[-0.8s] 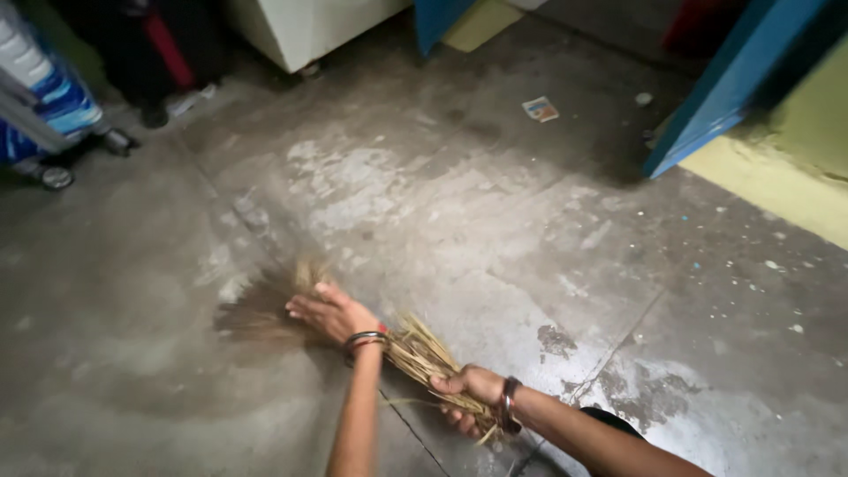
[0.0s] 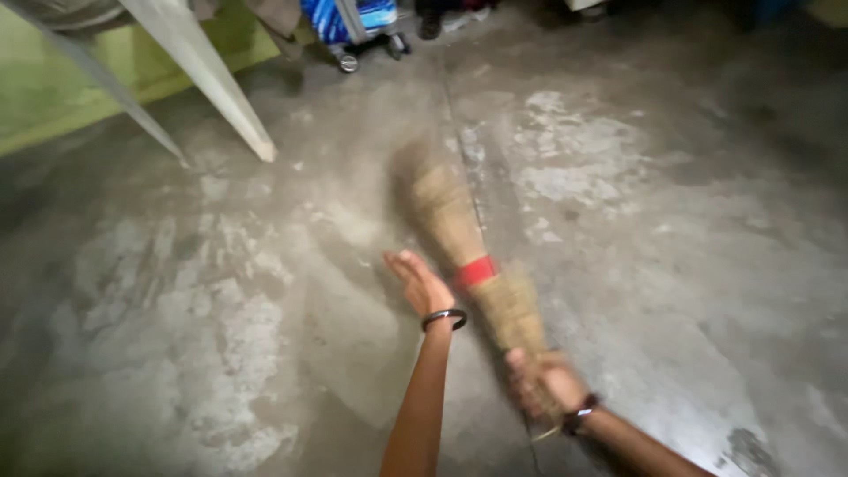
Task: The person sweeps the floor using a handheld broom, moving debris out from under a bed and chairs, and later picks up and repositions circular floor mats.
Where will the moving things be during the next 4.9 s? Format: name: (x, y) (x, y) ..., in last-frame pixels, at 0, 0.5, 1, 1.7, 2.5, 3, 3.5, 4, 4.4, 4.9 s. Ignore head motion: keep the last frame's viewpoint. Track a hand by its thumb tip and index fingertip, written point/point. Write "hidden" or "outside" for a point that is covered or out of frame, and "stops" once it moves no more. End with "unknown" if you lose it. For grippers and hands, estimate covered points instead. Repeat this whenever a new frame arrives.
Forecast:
straw hand broom with red band: (477, 272) (644, 185) (709, 208) (800, 178) (738, 151) (366, 182) (663, 97) (770, 120) (757, 116) (722, 66)
left hand: (407, 256)/(387, 257) (411, 252)/(393, 257) (616, 186)/(584, 175) (639, 142)/(613, 118) (439, 162)/(416, 157) (380, 137)/(348, 131) (541, 92)/(513, 68) (727, 42)/(700, 6) (744, 21)/outside (731, 30)/(709, 14)
right hand: (523, 358)/(522, 362) (651, 245)/(646, 264) (712, 298)/(705, 314) (766, 280)/(750, 298) (682, 199)/(668, 216) (415, 208)/(414, 220) (648, 146)/(634, 160) (791, 179)/(774, 195) (731, 182)/(711, 197) (698, 122)/(678, 132)

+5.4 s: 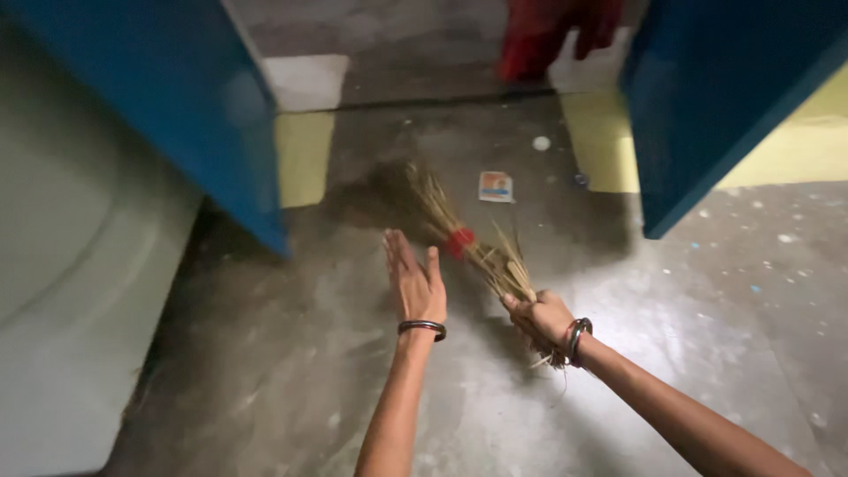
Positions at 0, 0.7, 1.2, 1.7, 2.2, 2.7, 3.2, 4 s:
straw hand broom with red band: (458, 241) (611, 180) (586, 189) (584, 287) (553, 285) (449, 185) (439, 156) (412, 194)
small orange and blue paper packet: (496, 187) (496, 187) (496, 187) (496, 187) (387, 123) (391, 122) (394, 122) hidden
white bottle cap: (541, 143) (541, 143) (541, 143) (400, 142) (315, 129) stops
dark blue bottle cap: (580, 180) (530, 160) (527, 158) (460, 160) (367, 119) (372, 102) (376, 88) (376, 88)
left hand: (430, 249)/(394, 231) (460, 242)/(424, 221) (433, 252)/(399, 235) (442, 256)/(409, 240) (399, 275)/(369, 262) (352, 292)/(324, 281) (335, 259)/(298, 246) (302, 197)/(275, 205)
right hand: (507, 301)/(517, 323) (581, 259)/(589, 271) (586, 246)/(588, 256) (552, 356)/(559, 380) (507, 360)/(507, 373) (476, 261)/(487, 279) (495, 234)/(500, 240) (471, 251)/(476, 254)

